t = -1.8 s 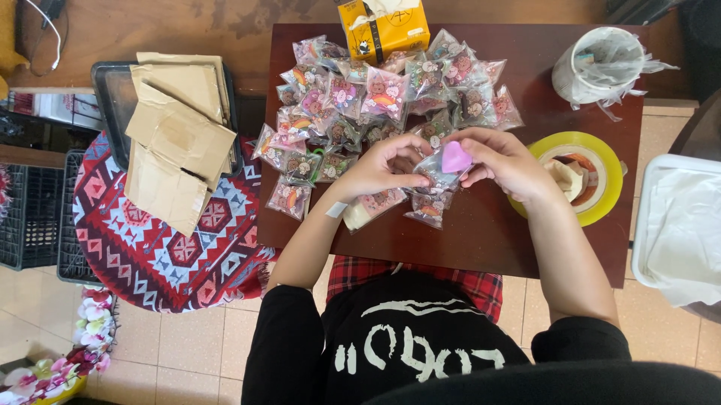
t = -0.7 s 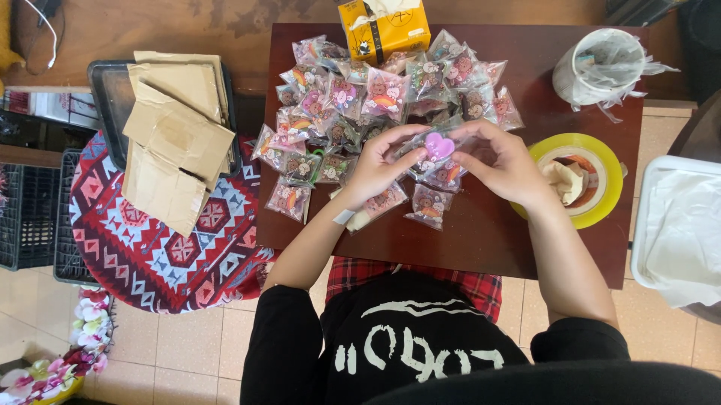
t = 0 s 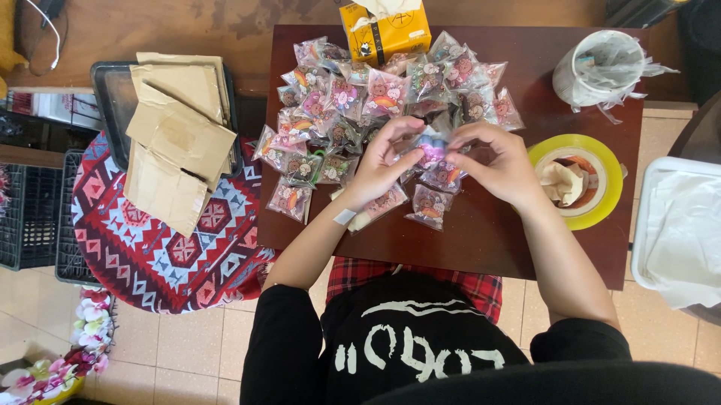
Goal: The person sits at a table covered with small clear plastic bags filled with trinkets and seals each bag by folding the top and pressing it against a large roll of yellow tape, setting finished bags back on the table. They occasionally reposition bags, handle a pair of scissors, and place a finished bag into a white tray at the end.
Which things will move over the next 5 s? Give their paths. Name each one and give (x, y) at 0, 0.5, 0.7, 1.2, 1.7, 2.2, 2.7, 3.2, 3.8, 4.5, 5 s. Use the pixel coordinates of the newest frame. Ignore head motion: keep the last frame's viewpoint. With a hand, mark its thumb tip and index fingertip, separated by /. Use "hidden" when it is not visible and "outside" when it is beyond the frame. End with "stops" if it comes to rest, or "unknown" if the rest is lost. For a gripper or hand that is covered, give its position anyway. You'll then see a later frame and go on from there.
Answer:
pink heart trinket: (430, 153) (428, 161) (432, 164) (428, 174) hidden hidden hidden (417, 175) (458, 98) (444, 132) hidden
clear printed bag with blue trinket: (431, 150) (429, 156) (433, 157) (433, 163) (427, 175) (431, 175) (431, 175) (420, 171) (464, 83) (451, 117) (426, 139)
thin clear adhesive backing strip: hidden hidden hidden hidden hidden hidden hidden (452, 150) (600, 84) (618, 59) hidden
left hand: (422, 156)/(422, 125) (416, 148)/(421, 138) (414, 146)/(421, 137) (421, 151)/(423, 143) (425, 157)/(426, 150) (428, 163)/(423, 157) (427, 163)/(424, 157) (414, 148)/(415, 146) (450, 62)/(451, 59) (440, 99)/(438, 98) (415, 120)/(411, 115)
right hand: (452, 157)/(454, 142) (447, 161)/(447, 153) (453, 148)/(453, 142) (447, 160)/(450, 135) (442, 161)/(442, 156) (433, 169)/(437, 157) (435, 169)/(439, 158) (455, 154)/(454, 156) (606, 80)/(600, 85) (628, 84)/(633, 72) (450, 139)/(449, 130)

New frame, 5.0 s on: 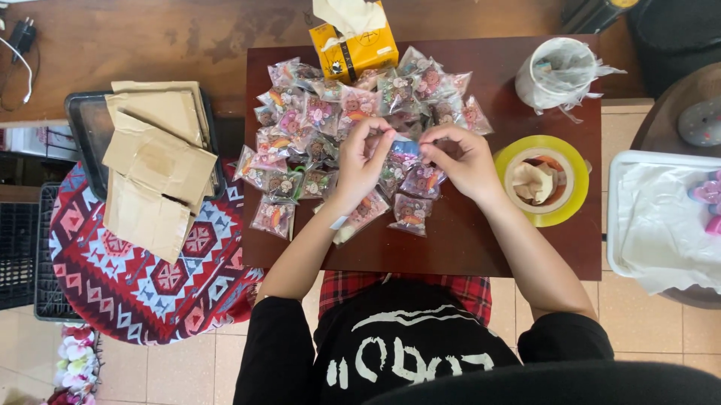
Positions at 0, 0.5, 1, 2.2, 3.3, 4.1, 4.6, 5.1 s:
clear printed bag with blue trinket: (403, 152) (410, 140) (410, 137) (409, 140) (421, 135) (409, 129) stops
pink printed trinket bag: (358, 107) (358, 107) (358, 107) (358, 107) (358, 107) (370, 95) (368, 98) (368, 103)
left hand: (392, 135)/(387, 130) (395, 147)/(394, 140) (398, 149)/(389, 152) (397, 153)/(393, 142) (394, 139)/(392, 123) (380, 130)/(376, 108) (366, 120)/(359, 99) (350, 118)/(346, 108)
right hand: (425, 151)/(424, 143) (435, 147)/(436, 142) (429, 148)/(435, 152) (433, 144)/(444, 135) (446, 133)/(443, 125) (418, 152)/(424, 124) (421, 153)/(427, 143) (409, 235)/(406, 216)

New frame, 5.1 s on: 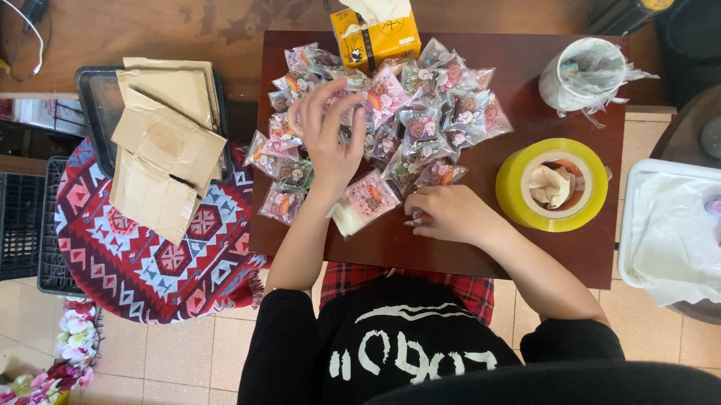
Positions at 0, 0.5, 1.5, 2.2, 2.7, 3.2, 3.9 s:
pink printed trinket bag: (384, 96) (384, 95) (408, 135) (406, 140) (397, 147) stops
purple printed trinket bag: (419, 216) (435, 204) (438, 203) hidden hidden hidden hidden
purple printed trinket bag: (442, 173) (456, 167) (464, 163) (453, 170) stops
printed trinket bag with orange motif: (282, 204) (282, 204) (282, 204) (282, 204) (282, 204) (289, 201) (297, 198)
left hand: (364, 110)/(360, 100) (380, 118)/(376, 94) (412, 158)/(404, 134) (408, 155)/(403, 138) (347, 124)/(344, 107) (316, 190)/(278, 155) (318, 206)/(284, 169)
right hand: (417, 233)/(415, 213) (433, 215)/(432, 199) (434, 225)/(434, 194) (459, 152)/(457, 105) (456, 149)/(468, 120) (425, 162)/(430, 139) (338, 193)/(329, 166)

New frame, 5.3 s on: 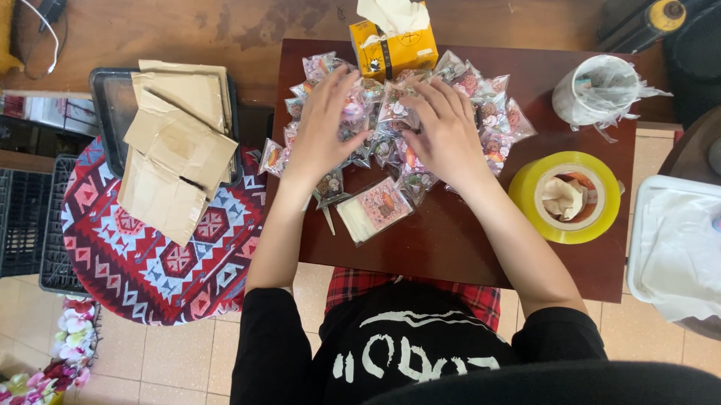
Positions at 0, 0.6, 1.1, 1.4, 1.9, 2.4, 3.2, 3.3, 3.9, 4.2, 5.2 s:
pink trinket bag with orange motif: (274, 159) hidden hidden hidden hidden (271, 169) (260, 174) (259, 174) (344, 114) (365, 111) (384, 80)
green-handled scissors: (326, 214) (320, 196) stops
left hand: (370, 136)/(355, 73) (322, 116)/(321, 84) (328, 132)/(316, 101) (308, 114)/(300, 87) (267, 105)/(280, 89) (286, 185)/(267, 146) (274, 191)/(270, 147) (271, 192)/(270, 152) (353, 131)/(346, 89) (373, 130)/(372, 89) (394, 95)/(383, 52)
right hand: (408, 136)/(405, 100) (338, 205)/(320, 187) (424, 150)/(418, 127) (441, 142)/(438, 111) (411, 145)/(422, 103) (299, 174)/(284, 150) (298, 172)/(287, 152) (299, 173)/(286, 153) (397, 114)/(391, 75) (447, 113)/(448, 77) (421, 144)/(420, 114)

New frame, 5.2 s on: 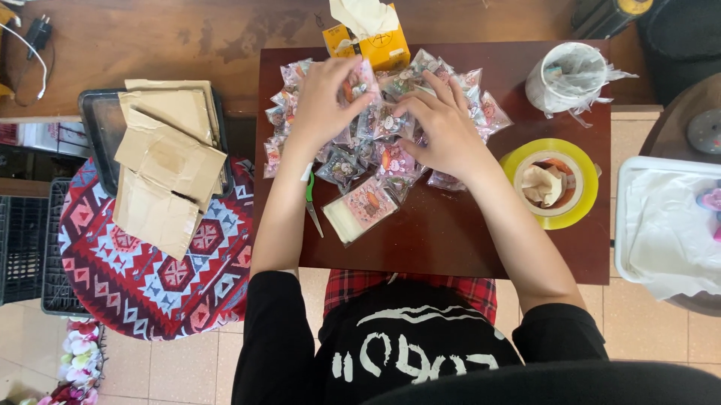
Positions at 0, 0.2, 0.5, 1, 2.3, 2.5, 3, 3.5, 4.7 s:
lilac printed trinket bag: hidden hidden hidden hidden (491, 135) (460, 151) (439, 166) (447, 189) (439, 220)
left hand: (373, 99)/(360, 58) (376, 101)/(364, 62) (371, 101)/(358, 63) (370, 105)/(363, 74) (391, 162)/(394, 153) (424, 175)/(428, 141) (416, 169)/(422, 154) (416, 194)/(419, 178) (419, 172)/(423, 151)
right hand: (404, 145)/(400, 116) (400, 149)/(404, 123) (400, 140)/(405, 120) (411, 131)/(412, 111) (476, 153)/(493, 130) (449, 165)/(454, 140) (448, 149)/(445, 152) (454, 185)/(444, 170) (457, 185)/(458, 158)

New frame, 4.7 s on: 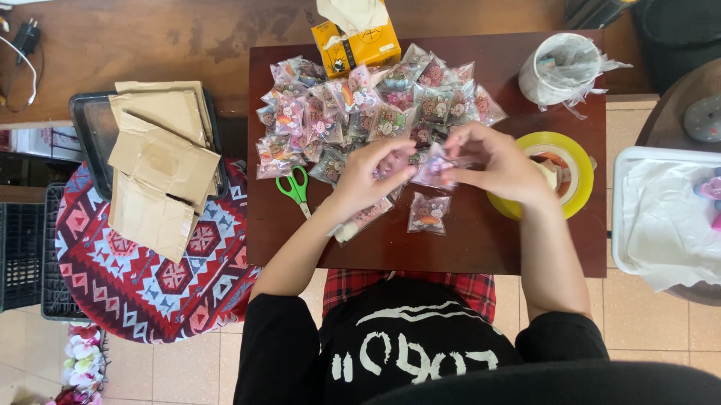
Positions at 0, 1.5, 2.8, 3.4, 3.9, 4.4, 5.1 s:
pink printed trinket bag: (393, 164) (407, 164) (436, 179) (463, 214) stops
purple printed trinket bag: (435, 169) hidden (440, 189) (440, 189) hidden hidden hidden
printed bag with green trinket: (391, 121) (391, 121) (393, 132) (401, 146) (447, 183) (439, 198) (439, 198)
left hand: (409, 168)/(412, 147) (402, 165)/(401, 126) (391, 155)/(380, 127) (404, 161)/(393, 136) (406, 172)/(392, 147) (396, 193)/(390, 155) (399, 175)/(395, 149)
right hand: (448, 180)/(448, 153) (432, 164)/(431, 137) (453, 171)/(450, 162) (430, 156)/(434, 148) (457, 168)/(447, 158) (443, 165)/(441, 152) (416, 178)/(412, 168)

